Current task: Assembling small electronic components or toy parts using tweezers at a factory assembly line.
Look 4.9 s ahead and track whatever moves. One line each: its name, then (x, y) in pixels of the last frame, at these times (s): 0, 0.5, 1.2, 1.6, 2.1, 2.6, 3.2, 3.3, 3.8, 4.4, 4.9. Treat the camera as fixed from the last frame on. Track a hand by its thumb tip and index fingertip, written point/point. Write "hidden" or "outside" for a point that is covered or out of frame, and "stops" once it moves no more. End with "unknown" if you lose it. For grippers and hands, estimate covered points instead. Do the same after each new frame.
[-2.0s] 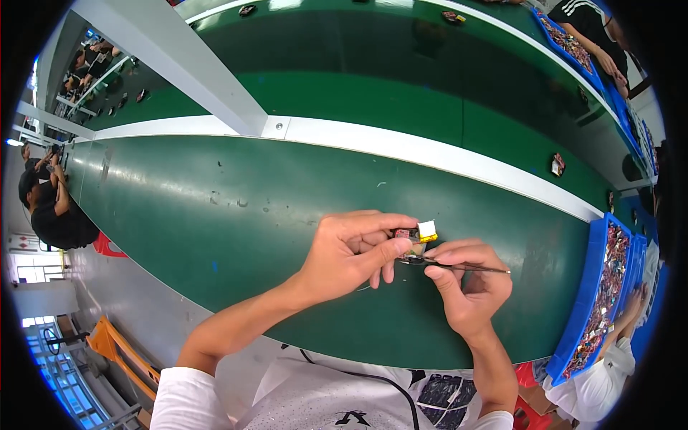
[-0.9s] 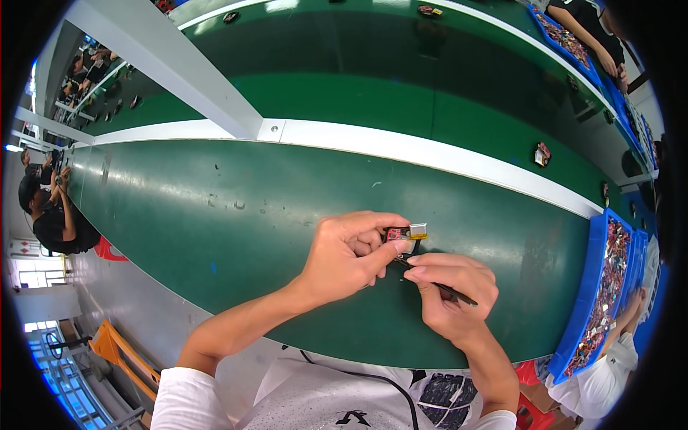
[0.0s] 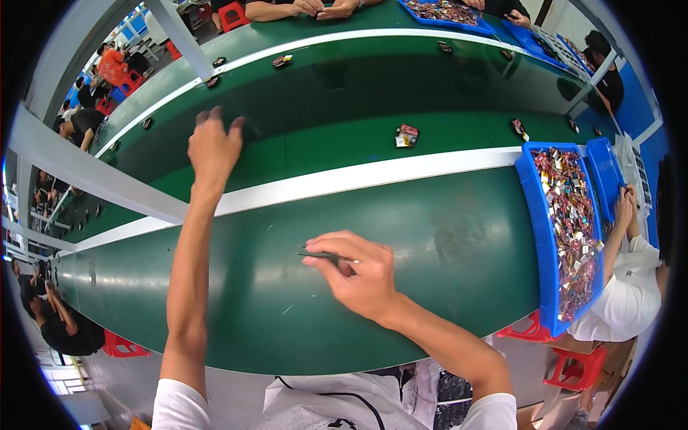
black tweezers: (327, 256) (330, 262) (335, 262) (348, 257) (356, 249) (355, 248) (355, 244) (355, 244) (358, 253) (360, 261) (356, 259)
small black electronic assembly with battery: (201, 207) (151, 181) stops
small black electronic assembly with battery: (406, 137) (406, 137) (352, 157) (286, 242) (294, 252) (290, 251) (294, 252) (294, 252) (299, 255) (296, 256) (293, 256)
left hand: (240, 120)/(219, 109) (404, 130)/(406, 122) (358, 145)/(352, 145) (290, 233)/(294, 227) (302, 250)/(304, 241) (304, 249)/(303, 241) (309, 256)/(306, 244) (309, 256)/(306, 244) (305, 251)/(317, 239) (302, 253)/(315, 240) (302, 255)/(312, 240)
right hand: (312, 256)/(315, 249) (317, 262)/(319, 258) (317, 265)/(319, 257) (328, 264)/(334, 257) (338, 256)/(345, 249) (336, 256)/(344, 248) (339, 254)/(341, 245) (338, 254)/(341, 246) (338, 257)/(346, 252) (334, 266)/(340, 264) (333, 266)/(341, 258)

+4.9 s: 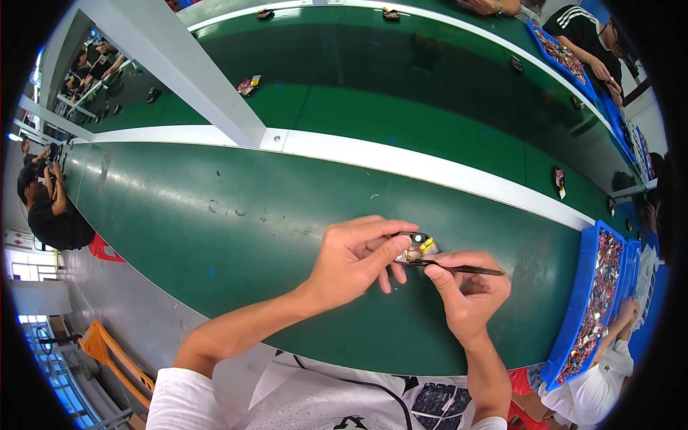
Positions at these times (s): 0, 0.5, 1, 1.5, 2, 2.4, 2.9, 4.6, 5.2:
black tweezers: (458, 268) (456, 277) (453, 288) (435, 281) (415, 271) (414, 273) (421, 274) (463, 245) (466, 253)
small black electronic assembly with battery: (416, 248) (416, 249) (414, 248) (396, 233) (327, 139) (285, 87) stops
small black electronic assembly with battery: (559, 180) (559, 180) (559, 180) (559, 180) (559, 180) (544, 174) (537, 185) (429, 234) (433, 238)
left hand: (403, 243)/(416, 229) (402, 241)/(415, 229) (406, 250)/(417, 231) (391, 225)/(397, 212) (380, 79)/(375, 69) (528, 157)/(524, 149) (494, 156)/(486, 156) (412, 229)/(416, 215) (414, 229)/(424, 218)
right hand: (430, 265)/(442, 260) (425, 270)/(435, 266) (425, 271)/(428, 276) (414, 267)/(418, 267) (404, 264)/(412, 265) (403, 266)/(412, 263) (404, 270)/(414, 267) (443, 244)/(450, 239) (443, 249)/(452, 246)

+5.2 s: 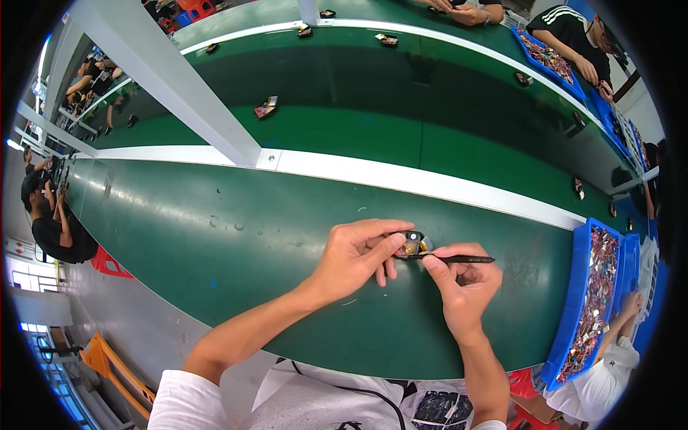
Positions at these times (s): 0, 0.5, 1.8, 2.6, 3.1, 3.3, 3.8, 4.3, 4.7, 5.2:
black tweezers: (451, 258) (450, 268) (448, 274) (444, 268) (443, 274) (444, 282) (440, 282) (433, 293) (430, 281) (405, 272)
small black electronic assembly with battery: (411, 244) (412, 247) (409, 245) (406, 244) (408, 249) (406, 252) (405, 247) (401, 251) (388, 220) (297, 108)
left hand: (400, 238)/(410, 227) (396, 237)/(409, 229) (394, 235)/(409, 227) (390, 231)/(404, 227) (392, 233)/(407, 231) (392, 235)/(406, 234) (402, 249)/(409, 228) (397, 249)/(404, 237) (382, 223)/(386, 208) (320, 87)/(304, 85)
right hand: (429, 255)/(437, 252) (422, 262)/(431, 261) (420, 265)/(429, 263) (421, 263)/(431, 258) (415, 268)/(425, 264) (414, 270)/(420, 271) (415, 267)/(418, 269) (411, 274)/(409, 275) (410, 267)/(417, 267) (396, 262)/(404, 261)

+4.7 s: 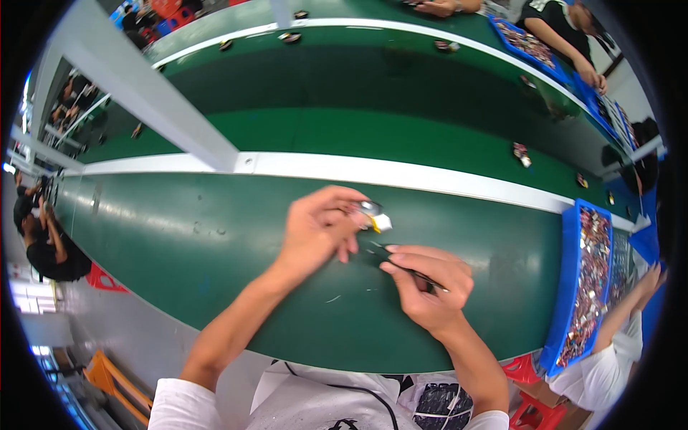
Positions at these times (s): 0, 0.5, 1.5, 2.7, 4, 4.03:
black tweezers: (413, 273) (387, 266) (384, 263) (425, 248) (429, 242) (429, 242)
small black electronic assembly with battery: (370, 215) (275, 110) stops
small black electronic assembly with battery: (521, 154) (521, 154) (503, 148) (376, 238) stops
left hand: (362, 218)/(365, 202) (294, 87)/(278, 87) (494, 141)/(481, 135) (375, 233)/(372, 226) (377, 239)/(382, 223) (377, 239)/(382, 224)
right hand: (392, 260)/(398, 260) (378, 256)/(385, 254) (375, 255)/(380, 252) (404, 249)/(414, 243) stops

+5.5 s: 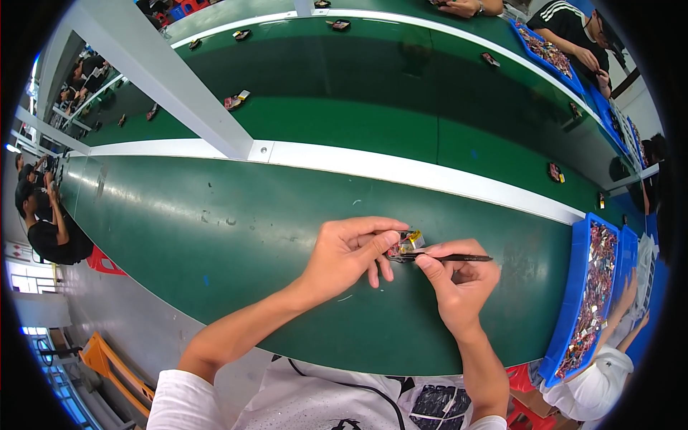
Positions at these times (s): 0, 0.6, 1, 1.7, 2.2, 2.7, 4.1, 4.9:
black tweezers: (447, 257) (449, 270) (450, 268) (447, 265) (444, 265) (440, 285) (402, 267) (412, 266)
small black electronic assembly with battery: (405, 246) (405, 244) (406, 242) (405, 242) (403, 242) (401, 245) (302, 101) (302, 101)
small black electronic assembly with battery: (556, 172) (556, 172) (556, 172) (556, 172) (556, 172) (556, 172) (556, 172) (533, 167)
left hand: (392, 233)/(404, 228) (393, 238)/(406, 226) (393, 243)/(406, 224) (392, 241)/(405, 225) (390, 237)/(403, 224) (394, 242)/(403, 227) (412, 98)/(404, 92) (473, 142)/(465, 143)
right hand: (423, 254)/(432, 251) (418, 262)/(427, 262) (419, 261)/(428, 261) (420, 260)/(429, 258) (417, 261)/(429, 256) (410, 267)/(414, 270) (395, 257)/(400, 260) (394, 262)/(403, 259)

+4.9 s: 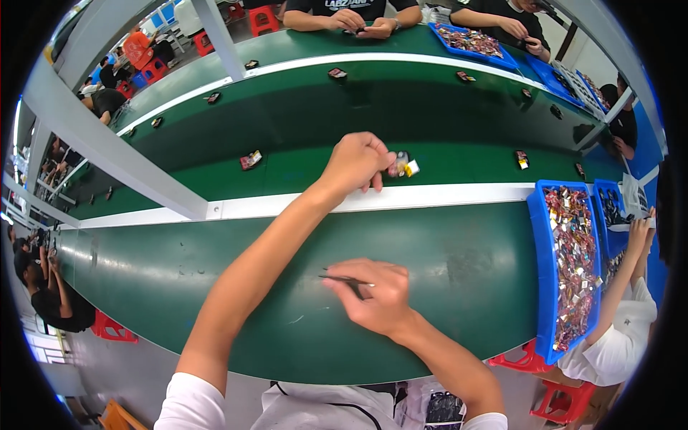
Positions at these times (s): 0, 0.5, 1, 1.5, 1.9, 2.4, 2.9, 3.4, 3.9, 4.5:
black tweezers: (347, 281) (376, 260) (378, 263) (377, 261) (381, 256) (381, 260) (384, 270) (384, 267) (379, 268) (381, 273)
small black electronic assembly with battery: (401, 164) (317, 254) (317, 254) stops
left hand: (392, 157)/(386, 161) (322, 247)/(324, 244) (324, 253)/(326, 244) (325, 256)/(331, 240) (326, 257)/(334, 241) (327, 255)/(339, 244) (326, 257)/(341, 247) (327, 260)/(340, 249) (326, 259)/(338, 249) (329, 265)/(338, 247)
right hand: (331, 280)/(336, 276) (358, 265)/(366, 257) (356, 267)/(366, 260) (358, 265)/(366, 258) (361, 262)/(367, 254) (361, 264)/(368, 259) (356, 273)/(363, 269) (357, 272)/(365, 270) (354, 273)/(362, 266) (351, 276)/(359, 271)

